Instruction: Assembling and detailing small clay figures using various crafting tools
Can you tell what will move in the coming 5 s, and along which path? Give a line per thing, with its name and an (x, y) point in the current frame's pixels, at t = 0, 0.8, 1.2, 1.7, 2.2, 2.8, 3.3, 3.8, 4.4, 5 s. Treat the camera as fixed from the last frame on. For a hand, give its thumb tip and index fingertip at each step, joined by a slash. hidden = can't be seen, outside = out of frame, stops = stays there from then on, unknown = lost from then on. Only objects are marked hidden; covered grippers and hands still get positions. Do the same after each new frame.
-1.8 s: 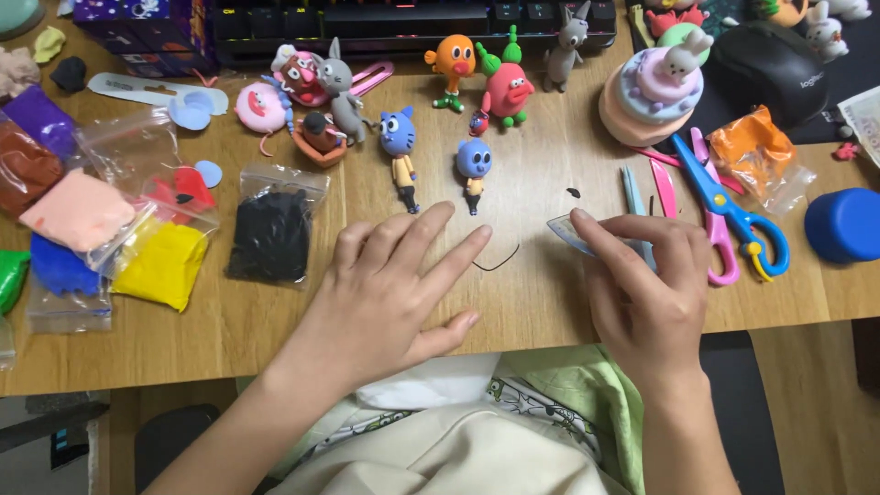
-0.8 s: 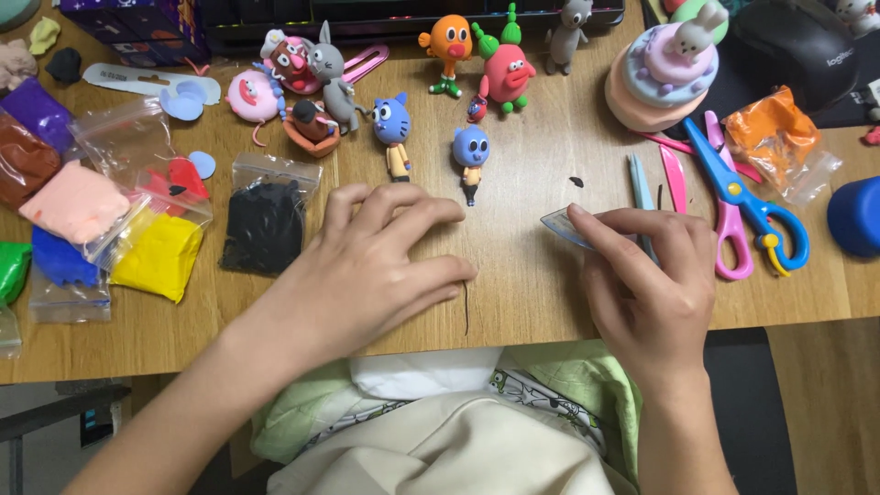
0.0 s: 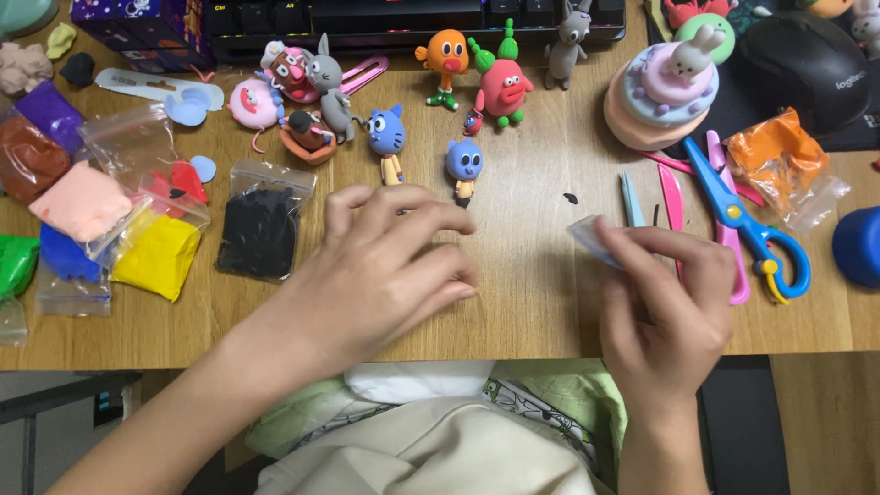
clear plastic protractor piece: (593, 239) (627, 226) (617, 224) (535, 224) (529, 209) stops
pink plastic clay knife: (671, 197) (671, 197) (671, 197) (671, 197) (672, 204) (512, 295) (457, 317) (485, 253) (477, 247) (476, 243)
thin black clay strand: hidden (485, 236) (475, 257) stops
left hand: (467, 301)/(459, 272) (439, 249)/(435, 228) (464, 294)/(459, 252) (454, 298)/(458, 233) (431, 297)/(432, 248) (440, 304)/(446, 249) (433, 311)/(436, 305) (395, 270)/(395, 266) (385, 262)/(391, 262) (385, 264)/(390, 264)
right hand: (623, 258)/(603, 226) (649, 248)/(645, 213) (637, 247)/(633, 208) (550, 252)/(530, 206) (685, 237)/(699, 225) (535, 311)/(547, 319) (478, 351)/(475, 330) (520, 239)/(502, 222) (504, 231)/(483, 219) (502, 224)/(480, 216)

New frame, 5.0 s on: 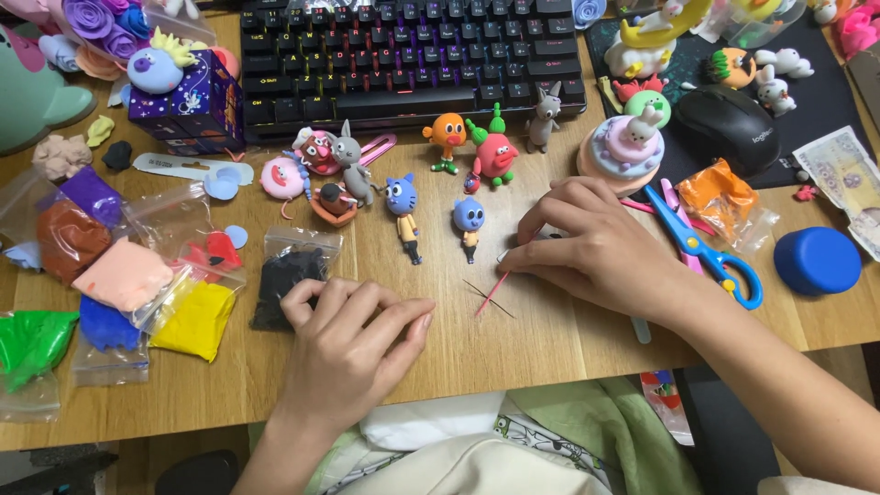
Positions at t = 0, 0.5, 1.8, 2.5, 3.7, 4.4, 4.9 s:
clear plastic protractor piece: (540, 255) (540, 255) (540, 255) (540, 255) (550, 269) (558, 278) (574, 299)
pink plastic clay knife: (496, 286) (495, 286) (487, 304) (675, 232) (647, 267) stops
thin black clay strand: (490, 298) (490, 298) (490, 298) (499, 322) (530, 325) (526, 324) (515, 322)
left hand: (422, 311)/(428, 310) (423, 310)/(427, 311) (421, 312)/(427, 311) (482, 345)/(486, 325) (519, 332)/(513, 332) (505, 336)/(512, 328) (498, 305)/(488, 297)
right hand: (518, 269)/(498, 263) (516, 267)/(497, 265) (516, 275)/(493, 278) (696, 254)/(695, 231) (561, 299)/(559, 242) (559, 308)/(567, 250) (599, 316)/(593, 280)

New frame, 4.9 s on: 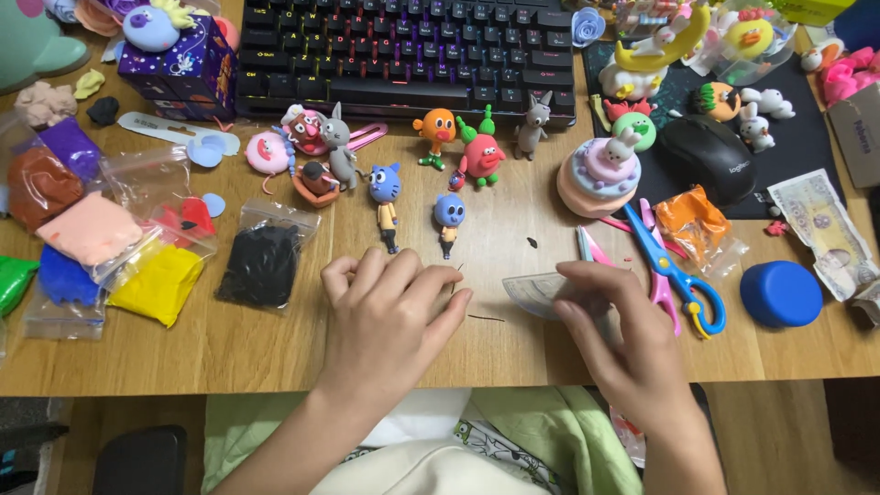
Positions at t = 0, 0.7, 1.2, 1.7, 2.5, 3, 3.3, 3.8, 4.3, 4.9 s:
clear plastic protractor piece: (540, 293) (551, 321) (527, 323) (516, 314) (518, 307) (507, 314) (480, 322) (477, 310) stops
short thin black clay strand: (458, 274) (466, 279) (316, 275) (328, 271) (345, 265) stops
left hand: (465, 291)/(456, 282) (448, 281)/(443, 299) (304, 292)/(297, 294) (242, 272)/(235, 271) (326, 275)/(301, 269) (316, 288)/(294, 283) (344, 278)/(327, 289) (377, 295)/(361, 305) stops
right hand: (562, 312)/(560, 276) (567, 338)/(585, 303) (543, 342)/(557, 306) (532, 330)/(548, 294) (532, 321)/(547, 285) (525, 326)/(536, 287) (501, 332)/(498, 294) (510, 345)/(501, 306) (438, 398)/(463, 317) (445, 400)/(467, 320)

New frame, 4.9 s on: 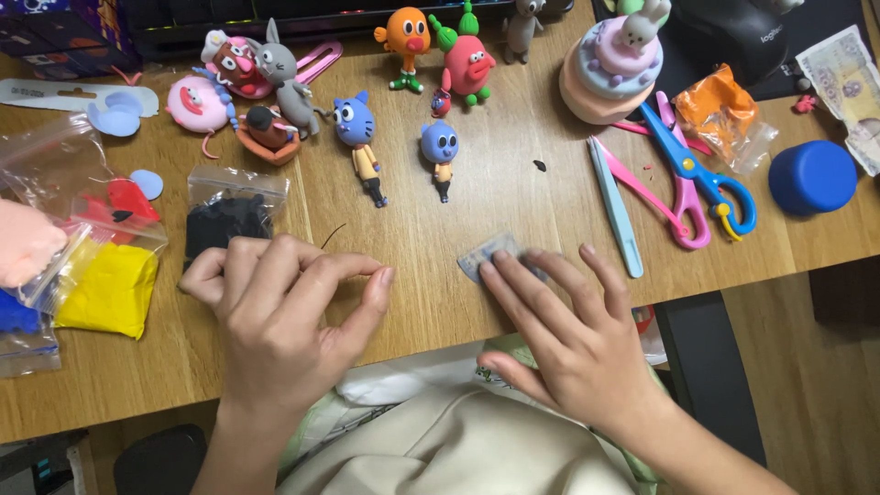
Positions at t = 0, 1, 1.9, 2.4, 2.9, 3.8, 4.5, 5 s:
clear plastic protractor piece: (492, 260) (500, 264) (513, 257) (514, 265) (510, 255) (513, 262) stops
right hand: (477, 357)/(486, 266) (485, 361)/(492, 270) (521, 348)/(540, 265) (472, 353)/(490, 275) (464, 359)/(487, 273) (464, 359)/(486, 279) (464, 360)/(488, 275) (460, 368)/(487, 275)

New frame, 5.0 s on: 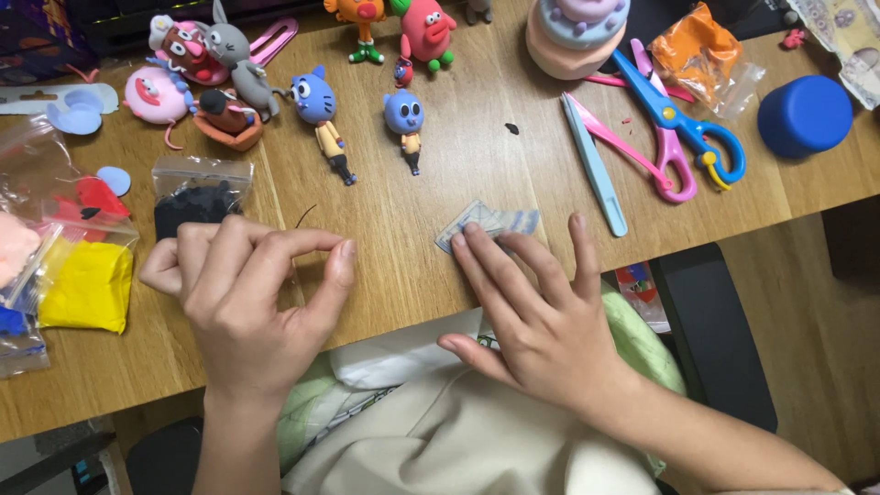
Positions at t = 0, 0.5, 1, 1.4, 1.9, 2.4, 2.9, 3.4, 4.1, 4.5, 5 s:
clear plastic protractor piece: (483, 227) (480, 240) (489, 258) (497, 248) (486, 224) (489, 246) (485, 217) (486, 230) (595, 154) (686, 161) (717, 164)
thin black clay strand: hidden (483, 235) (487, 245) (490, 253) (477, 228) hidden hidden hidden (491, 249) (515, 252) (526, 228)
left hand: (345, 236)/(333, 248) (343, 236)/(331, 253) (343, 234)/(329, 248) (343, 231)/(331, 243) (354, 228)/(343, 242) (360, 230)/(346, 245) (359, 224)/(347, 243) (357, 229)/(344, 245) (422, 255)/(407, 251) (508, 256)/(497, 247) (518, 228)/(496, 231)
right hand: (437, 339)/(457, 243) (487, 291)/(509, 215) (481, 274)/(495, 226) (503, 280)/(505, 280) (497, 262)/(499, 258) (502, 229)/(504, 223) (506, 249)/(503, 190) (476, 260)/(468, 181) (568, 171)/(606, 92) (672, 185)/(723, 106) (715, 186)/(763, 102)

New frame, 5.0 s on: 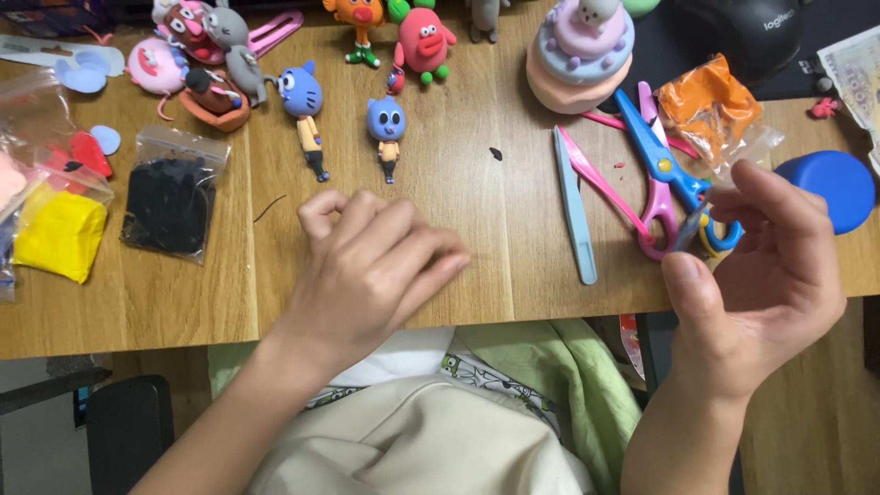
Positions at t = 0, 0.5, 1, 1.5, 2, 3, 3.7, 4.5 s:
clear plastic protractor piece: (687, 231) (602, 249) (563, 237) (568, 235) (524, 244) (433, 205) (432, 186) (486, 308)
thin black clay strand: (476, 258) (461, 226) (466, 211) (473, 204) (455, 203) stops
left hand: (472, 257)/(450, 256) (461, 225)/(441, 206) (464, 206)/(436, 217) (467, 203)/(440, 202) (436, 262)/(400, 205) (374, 272)/(359, 235) (378, 272)/(364, 243) (392, 265)/(374, 247)
right hand: (679, 254)/(750, 173) (589, 273)/(635, 198) (540, 256)/(585, 190) (546, 256)/(588, 195) (500, 252)/(536, 190) (430, 294)/(442, 209) (425, 280)/(441, 192) (490, 339)/(487, 322)

